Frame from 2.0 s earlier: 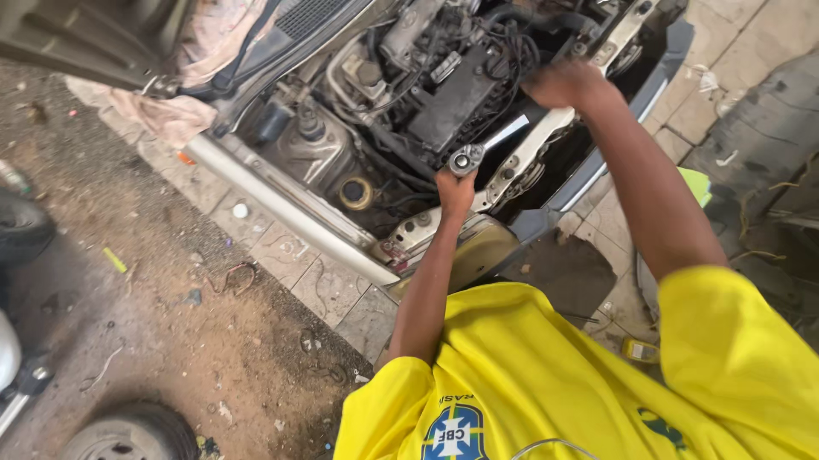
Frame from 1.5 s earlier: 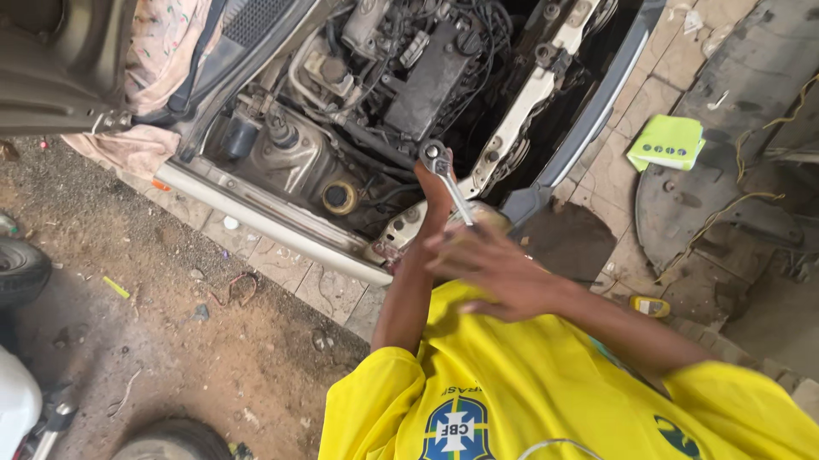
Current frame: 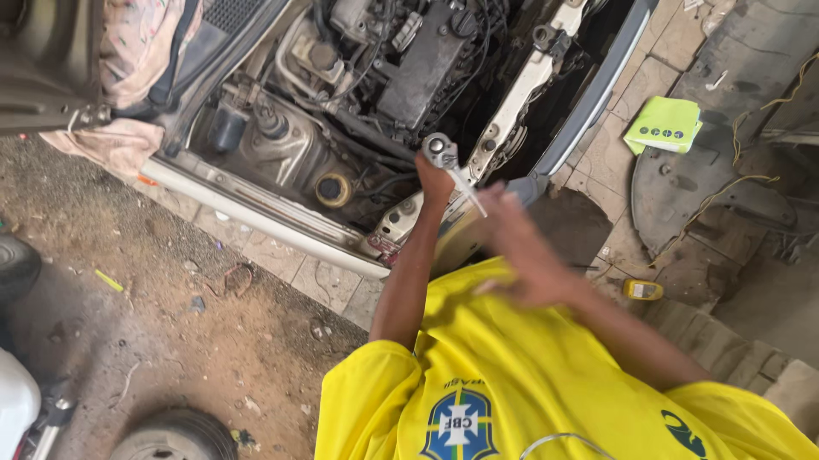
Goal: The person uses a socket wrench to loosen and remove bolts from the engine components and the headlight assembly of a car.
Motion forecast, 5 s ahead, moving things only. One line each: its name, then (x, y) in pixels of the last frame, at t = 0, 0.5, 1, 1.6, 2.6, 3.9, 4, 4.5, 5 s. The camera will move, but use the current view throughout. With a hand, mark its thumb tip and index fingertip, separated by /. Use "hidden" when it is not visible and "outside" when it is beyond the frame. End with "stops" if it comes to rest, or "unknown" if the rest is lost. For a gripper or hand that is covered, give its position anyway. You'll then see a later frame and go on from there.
chrome socket wrench with black grip: (466, 188) (390, 172) (477, 110) (437, 194) (498, 122) (436, 116) (458, 106) (517, 172) (461, 195)
left hand: (452, 148)/(445, 148) (462, 155)/(456, 155) (462, 154)/(459, 156) (459, 148)/(458, 150) (468, 145)/(464, 139) (470, 164)/(461, 161) (472, 165)/(464, 164) (470, 167)/(471, 162) (453, 153)/(446, 161)
right hand: (477, 293)/(474, 221) (314, 202)/(312, 198) (485, 44)/(492, 45) (401, 291)/(381, 260) (535, 78)/(537, 38) (421, 98)/(423, 91) (449, 101)/(452, 93) (554, 177)/(554, 151) (485, 294)/(460, 270)

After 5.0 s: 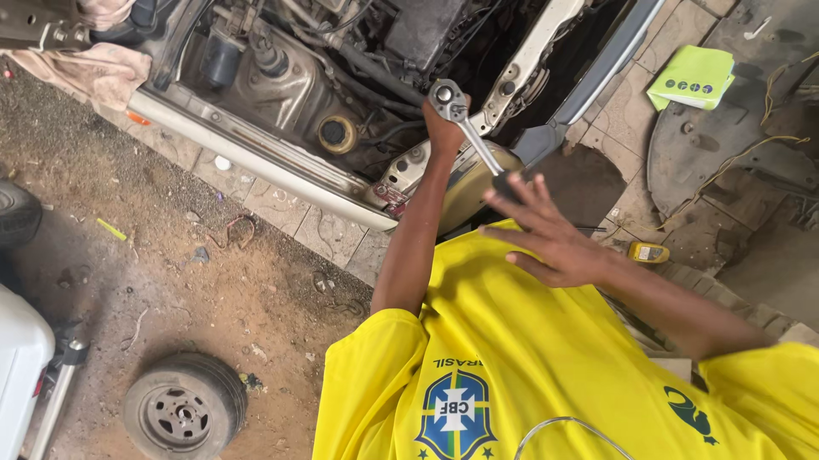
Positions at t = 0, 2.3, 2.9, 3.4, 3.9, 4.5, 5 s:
chrome socket wrench with black grip: (479, 146) (518, 60) (512, 105) (468, 35) (512, 51) (495, 79) (469, 19)
left hand: (468, 95)/(460, 104) (473, 90)/(467, 87) (474, 86)/(460, 84) (472, 92)/(457, 88) (472, 83)/(448, 79) (459, 78)/(446, 69) (467, 77)/(450, 73)
right hand: (507, 257)/(481, 233) (579, 9)/outside (574, 91)/(587, 112) unknown

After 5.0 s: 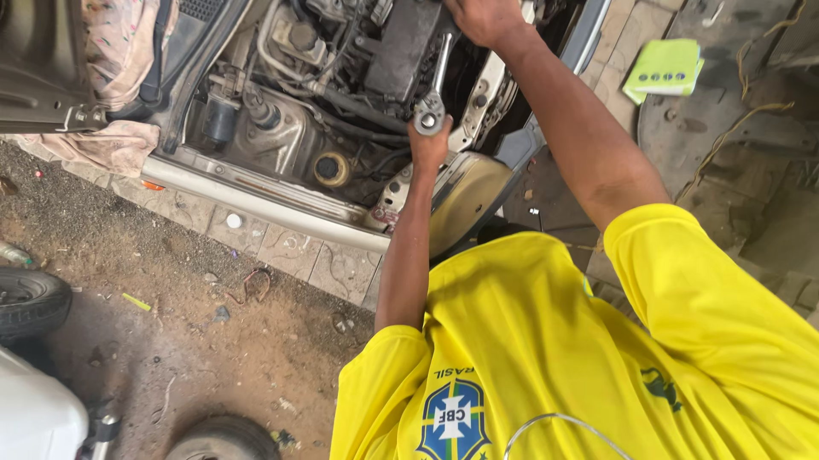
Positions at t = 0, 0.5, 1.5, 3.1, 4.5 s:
chrome socket wrench with black grip: (442, 66) (482, 86) (466, 80) (447, 72) (462, 70)
left hand: (448, 117)/(433, 116) (450, 111)/(440, 108) (468, 135)/(466, 135) (453, 123)/(446, 125) (461, 125)/(458, 126)

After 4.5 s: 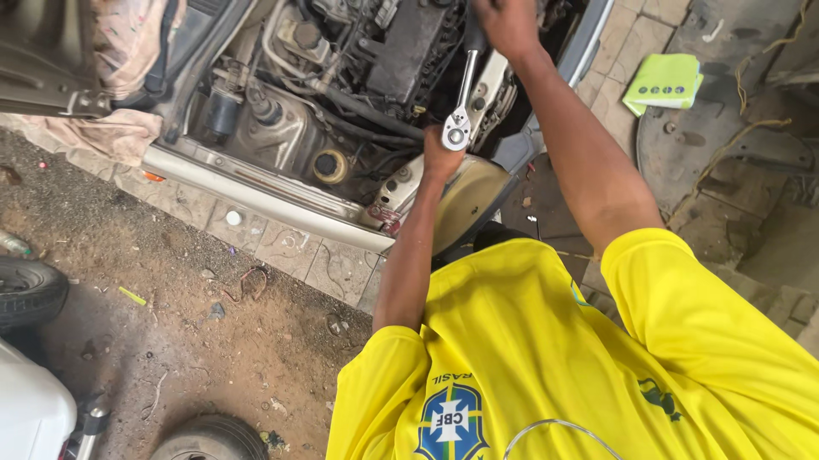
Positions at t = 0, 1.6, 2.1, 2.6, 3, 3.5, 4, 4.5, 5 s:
chrome socket wrench with black grip: (467, 80) (472, 85) (471, 78) (488, 115) (484, 121) (427, 62) (498, 78) (537, 135) (532, 146)
left hand: (464, 134)/(462, 136) (456, 124)/(443, 118) (455, 122)/(443, 118) (453, 124)/(450, 120) (452, 130)/(445, 122) (437, 113)/(422, 107) (467, 107)/(456, 99) (517, 93)/(516, 87) (477, 145)/(478, 131)

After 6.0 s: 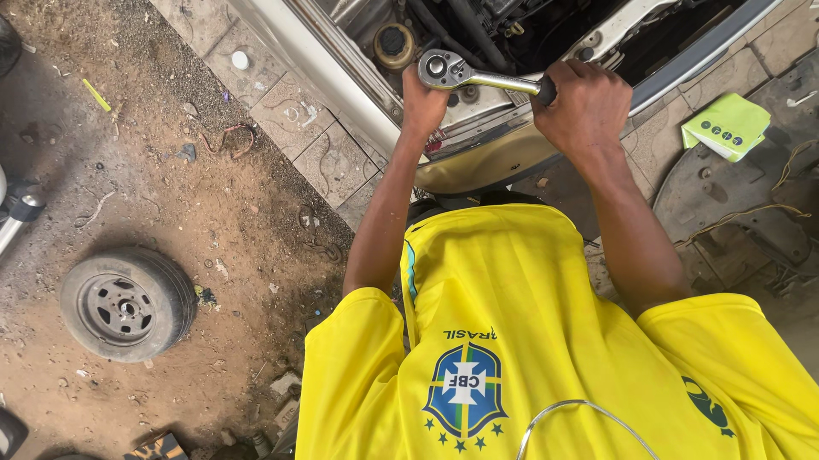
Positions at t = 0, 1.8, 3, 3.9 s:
chrome socket wrench with black grip: (502, 82) (476, 60) (452, 39) (376, 41)
left hand: (457, 73)/(456, 70) (433, 61)/(418, 51) (428, 72)/(412, 54) (387, 76)/(376, 59)
right hand: (547, 92)/(555, 81) (545, 56)/(550, 37) (486, 31)/(527, 28) unknown

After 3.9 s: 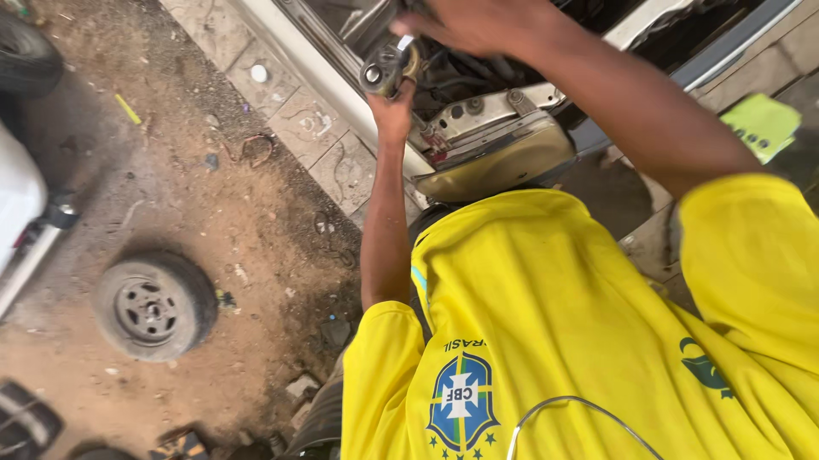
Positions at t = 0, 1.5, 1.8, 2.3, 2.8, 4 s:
chrome socket wrench with black grip: (403, 47) (377, 131) (400, 43) (356, 142) (460, 123) (405, 63)
left hand: (413, 82)/(403, 65) (456, 95)/(441, 78) (431, 88)/(414, 66) (435, 85)/(420, 73) (453, 94)/(434, 76) (431, 98)/(417, 82)

